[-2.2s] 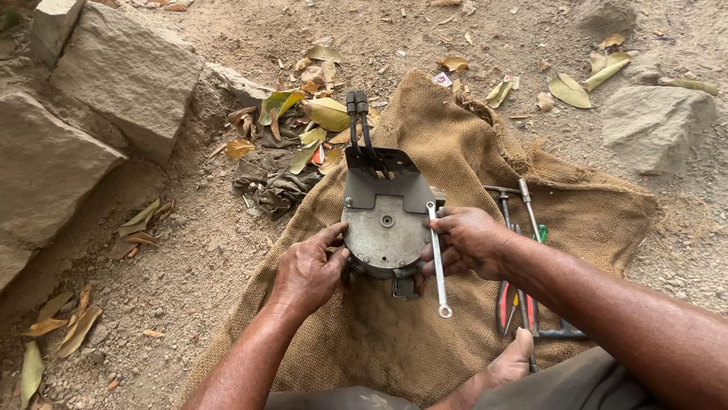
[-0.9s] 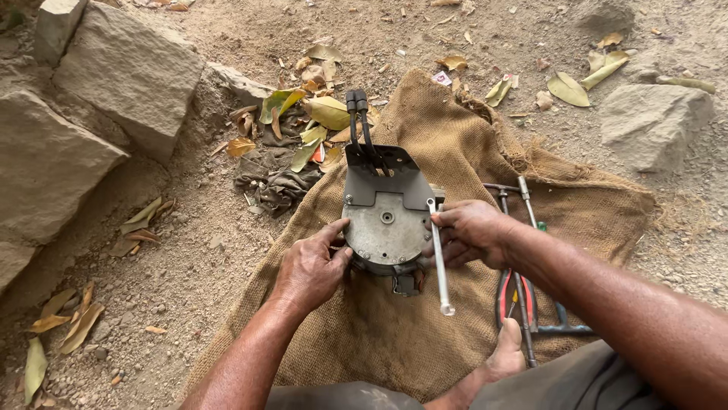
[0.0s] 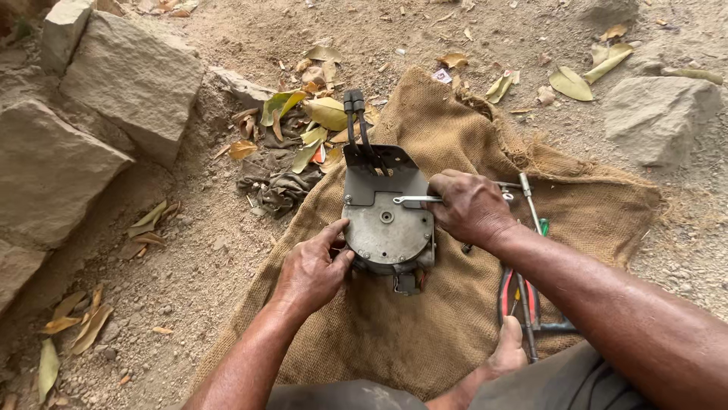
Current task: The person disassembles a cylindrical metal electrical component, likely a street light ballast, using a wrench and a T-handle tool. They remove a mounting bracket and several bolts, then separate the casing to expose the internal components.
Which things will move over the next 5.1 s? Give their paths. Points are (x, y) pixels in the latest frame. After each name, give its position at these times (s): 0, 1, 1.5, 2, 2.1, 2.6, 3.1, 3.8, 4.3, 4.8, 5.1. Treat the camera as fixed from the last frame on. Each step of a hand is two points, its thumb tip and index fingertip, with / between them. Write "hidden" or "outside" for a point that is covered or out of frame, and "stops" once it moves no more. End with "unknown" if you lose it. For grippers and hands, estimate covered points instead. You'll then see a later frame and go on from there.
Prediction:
silver ring wrench: (446, 198) (440, 199) (435, 189) (435, 205) (436, 205) (434, 203) (437, 200) (443, 196) (437, 200) (438, 199) (411, 225)
left hand: (349, 254)/(342, 219) (348, 255)/(341, 222) (349, 250)/(341, 216) (338, 221)/(304, 155) (322, 224)/(286, 132) (263, 162)/(205, 79) (253, 212)/(211, 138) (305, 181)/(286, 144) (335, 239)/(318, 219) (330, 246)/(317, 225) (343, 223)/(358, 235)
right hand: (427, 195)/(439, 201) (426, 203)/(427, 204) (428, 198)/(435, 190) (430, 215)/(426, 209) (429, 216)/(427, 208) (425, 210)/(424, 201) (432, 213)/(432, 204) (424, 199)/(438, 196) (425, 202)/(429, 204) (427, 203)/(429, 207) (391, 234)/(399, 222)

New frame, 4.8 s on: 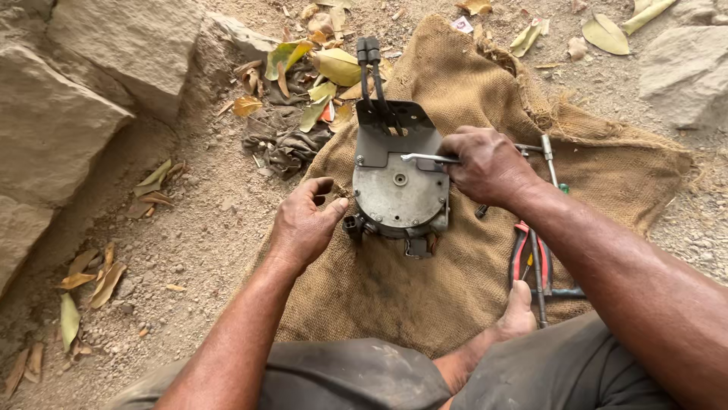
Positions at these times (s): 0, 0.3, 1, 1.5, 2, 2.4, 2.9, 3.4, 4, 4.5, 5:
silver ring wrench: (455, 161) (426, 187) (426, 183) (384, 240) (302, 165) (309, 142) (304, 160) (301, 164) (329, 184) (308, 131) (306, 177)
left hand: (341, 208)/(327, 186) (356, 184)/(370, 197) (374, 270)/(369, 273) (361, 200)/(375, 195) (341, 151)/(336, 150) (351, 147)/(349, 147) (333, 160)/(313, 168) (334, 171)/(312, 184) (348, 153)/(335, 142) (359, 156)/(357, 142) (339, 158)/(335, 150)
right hand: (442, 165)/(445, 169) (405, 196)/(414, 184) (424, 184)/(420, 183) (370, 220)/(374, 212) (429, 171)/(441, 143) (429, 169)/(441, 142) (424, 176)/(439, 146) (423, 174)/(438, 145) (423, 171)/(442, 139) (425, 176)/(442, 140) (420, 172)/(438, 137)

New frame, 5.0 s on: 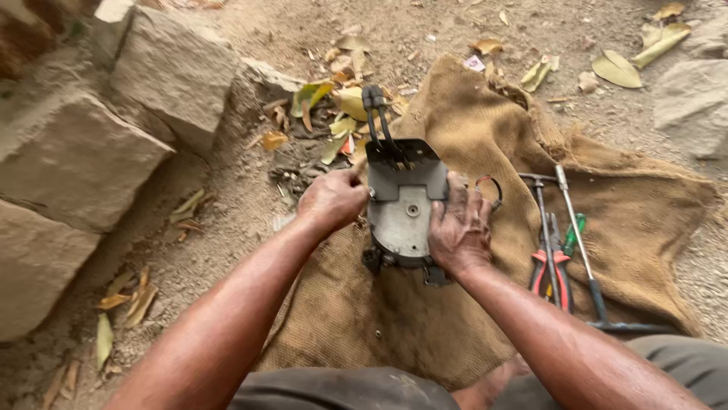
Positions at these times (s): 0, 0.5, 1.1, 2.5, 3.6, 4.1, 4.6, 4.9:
silver ring wrench: (326, 206) (330, 166) (343, 231) (350, 199) (359, 195) (361, 193) (358, 192) (325, 234)
left hand: (357, 188)/(354, 180) (376, 185)/(367, 182) (375, 191)/(364, 198) (379, 191)/(378, 188) (382, 185)/(373, 184) (385, 183)/(372, 180) (379, 181)/(366, 186) (346, 224)/(333, 232)

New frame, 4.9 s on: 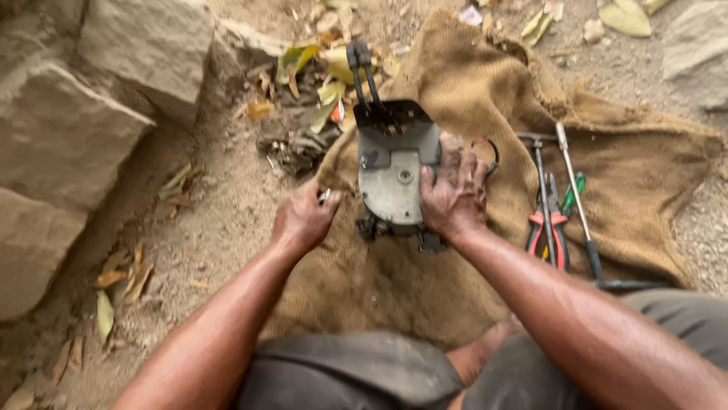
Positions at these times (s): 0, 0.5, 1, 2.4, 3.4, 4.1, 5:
silver ring wrench: (316, 205) (344, 267) (387, 232) (468, 149) (483, 141) (488, 133) (516, 96)
black mounting bracket: (396, 131) (396, 131) (396, 131) (385, 107) (360, 104) stops
left hand: (337, 193)/(324, 202) (378, 287)/(349, 261) (344, 162)/(378, 183) (343, 135)/(356, 123) (308, 181)/(309, 178) (329, 213)/(327, 213) (339, 219)/(344, 223)
right hand: (426, 173)/(447, 138) (421, 174)/(444, 134) (397, 213)/(386, 218) (446, 141)/(445, 141) (464, 122)/(464, 121) (466, 114)/(466, 111) (500, 80)/(499, 78)

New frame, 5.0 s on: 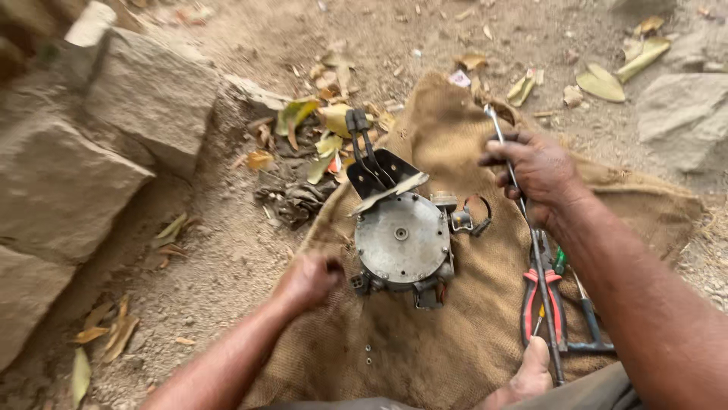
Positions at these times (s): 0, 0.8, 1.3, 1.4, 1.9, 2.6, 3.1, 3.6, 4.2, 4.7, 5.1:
cylindrical metal component: (402, 243) (399, 241) (389, 241) (382, 242) (403, 255) (408, 268) (406, 267) (332, 281) (341, 285) (355, 296) (365, 266)
silver ring wrench: (506, 162) (487, 232) (475, 221) (462, 206) (437, 195) (437, 218) (470, 212) (452, 255) (409, 291) (423, 298) (432, 280)
left hand: (335, 272)/(340, 275) (386, 272)/(350, 242) (366, 256)/(361, 254) (347, 242)/(355, 247) (364, 238)/(396, 263) (428, 238)/(382, 187) (399, 218)/(382, 196) (251, 251)/(277, 253) (277, 230)/(279, 239) (293, 231)/(307, 235) (299, 175)/(313, 181)
right hand: (491, 147)/(489, 144) (457, 206)/(468, 221) (443, 205)/(453, 213) (434, 190)/(440, 196) (413, 207)/(414, 202) (435, 230)/(408, 212) (459, 220)/(452, 218) (421, 241)/(423, 243) (396, 257)/(385, 266) (395, 233)/(387, 264) (409, 212)/(405, 236)

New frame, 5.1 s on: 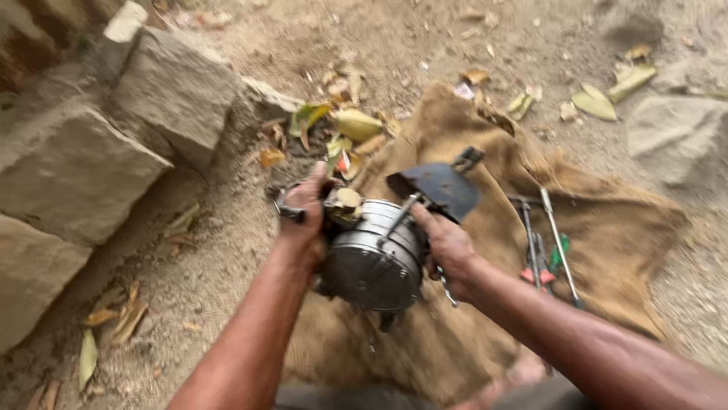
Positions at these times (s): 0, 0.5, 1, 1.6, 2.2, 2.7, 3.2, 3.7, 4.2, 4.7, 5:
cylindrical metal component: (373, 256) (379, 236) (387, 242) (386, 241) (388, 242) (387, 244) (390, 243) (392, 247) (389, 243) stops
silver ring wrench: (438, 268) (440, 231) (472, 254) (465, 274) stops
T-handle socket wrench with dark grip: (564, 262) (564, 262) (564, 262) (564, 262) (564, 262) (564, 262) (600, 231) (582, 263) (623, 237) (625, 181) (565, 101)
left hand: (317, 169)/(327, 176) (341, 172)/(313, 176) (372, 221)/(377, 213) (374, 227)/(376, 219) (375, 224)/(376, 216) (372, 228)/(374, 219) (373, 227)/(373, 218) (377, 230)/(377, 221) (374, 228)/(375, 217) (381, 230)/(375, 216) (396, 241)/(373, 207)
right hand: (417, 207)/(412, 230) (427, 207)/(421, 225) (462, 252)/(457, 249) (501, 157)/(481, 170) (498, 142)/(495, 152) (578, 279)/(578, 282) (578, 233)/(586, 240) (572, 264)/(580, 269) (603, 240)/(594, 239) (639, 163)/(627, 156) (589, 40)/(580, 22)

